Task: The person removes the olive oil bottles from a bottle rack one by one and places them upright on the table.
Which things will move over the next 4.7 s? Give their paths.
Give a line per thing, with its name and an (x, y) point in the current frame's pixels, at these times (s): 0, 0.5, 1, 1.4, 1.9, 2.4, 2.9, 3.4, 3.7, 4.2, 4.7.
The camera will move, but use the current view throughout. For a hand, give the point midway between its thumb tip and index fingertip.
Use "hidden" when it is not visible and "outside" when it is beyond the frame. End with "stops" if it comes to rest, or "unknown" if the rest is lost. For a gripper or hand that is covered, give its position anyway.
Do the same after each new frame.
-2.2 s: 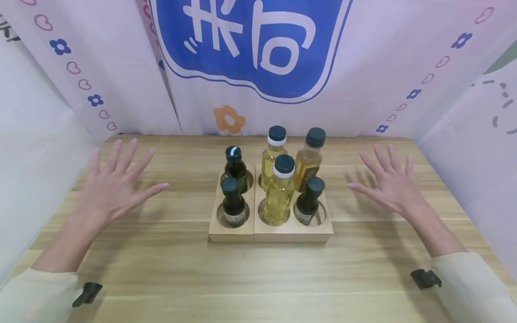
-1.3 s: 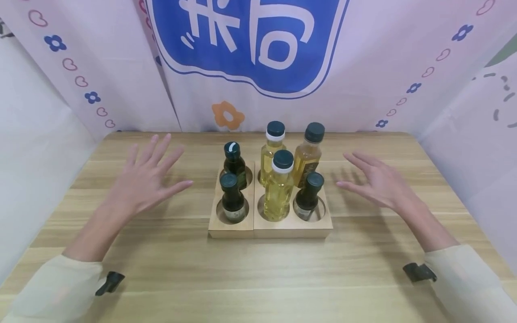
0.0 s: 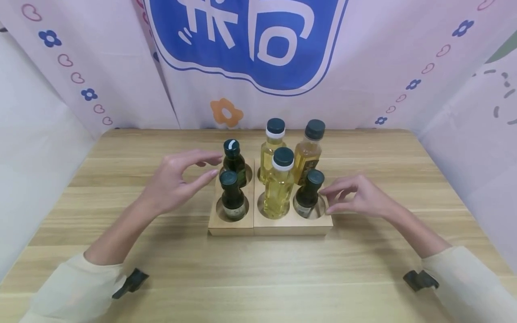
left hand: (213, 166) (221, 170) (227, 177) (230, 183) (229, 185) (228, 184) (228, 184) (228, 183) (228, 183) (226, 177) (222, 170)

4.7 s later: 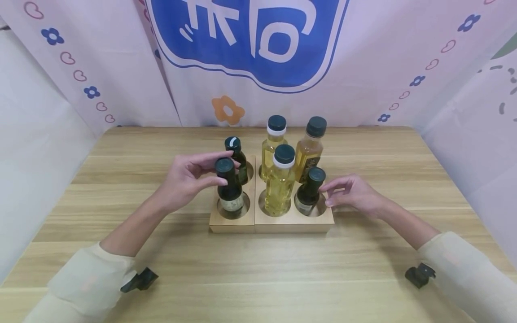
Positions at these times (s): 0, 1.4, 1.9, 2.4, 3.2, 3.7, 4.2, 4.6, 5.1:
small round dark green oil bottle: (229, 188) (192, 162) (189, 157) (189, 154) (187, 151) (188, 149) (189, 146) stops
left hand: (223, 168) (181, 135) (178, 131) (179, 130) (177, 130) (177, 128) (176, 125) stops

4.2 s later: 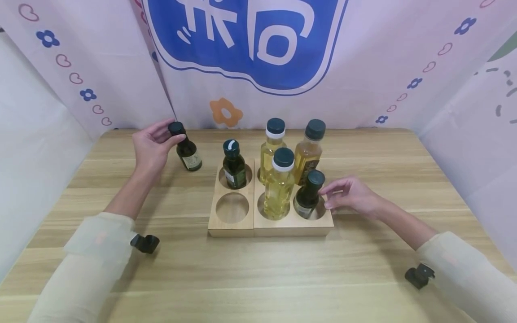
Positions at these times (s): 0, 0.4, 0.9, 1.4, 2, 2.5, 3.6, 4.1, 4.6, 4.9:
left hand: (174, 128) (174, 126) (175, 126) (176, 126) (168, 119) (183, 122) (224, 148) (226, 150) stops

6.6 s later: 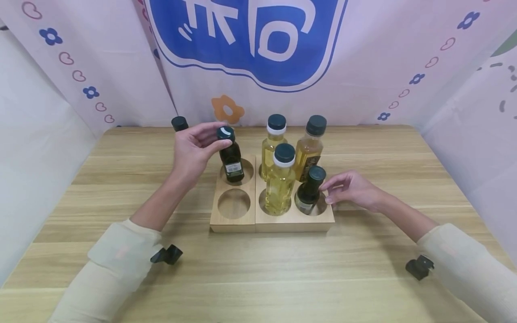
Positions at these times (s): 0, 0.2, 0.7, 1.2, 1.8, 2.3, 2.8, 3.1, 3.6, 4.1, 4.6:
small square dark oil bottle with white-marked cap: (230, 156) (227, 153) (222, 145) (214, 137) (211, 134) (210, 130) (211, 131) (216, 133) (221, 137) stops
left hand: (221, 133) (217, 128) (209, 119) (201, 111) (199, 109) (200, 107) (201, 109) (207, 112) (212, 116) stops

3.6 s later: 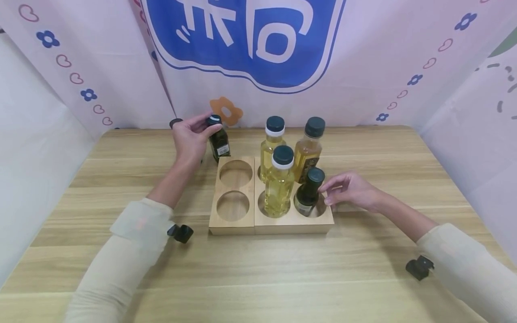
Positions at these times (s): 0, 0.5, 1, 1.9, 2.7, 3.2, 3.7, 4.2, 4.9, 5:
left hand: (210, 118) (210, 118) (210, 117) (208, 115) (208, 114) (226, 123) (244, 137) (258, 150) (274, 158) (277, 159)

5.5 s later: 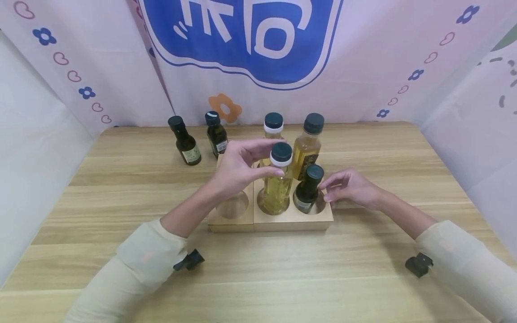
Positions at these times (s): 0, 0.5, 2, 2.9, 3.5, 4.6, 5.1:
tall clear yellow oil bottle with white collar: (278, 181) (278, 181) (274, 178) (267, 162) (253, 151) (236, 133) (236, 135)
left hand: (276, 158) (277, 158) (271, 150) (258, 126) (242, 112) (224, 95) (224, 96)

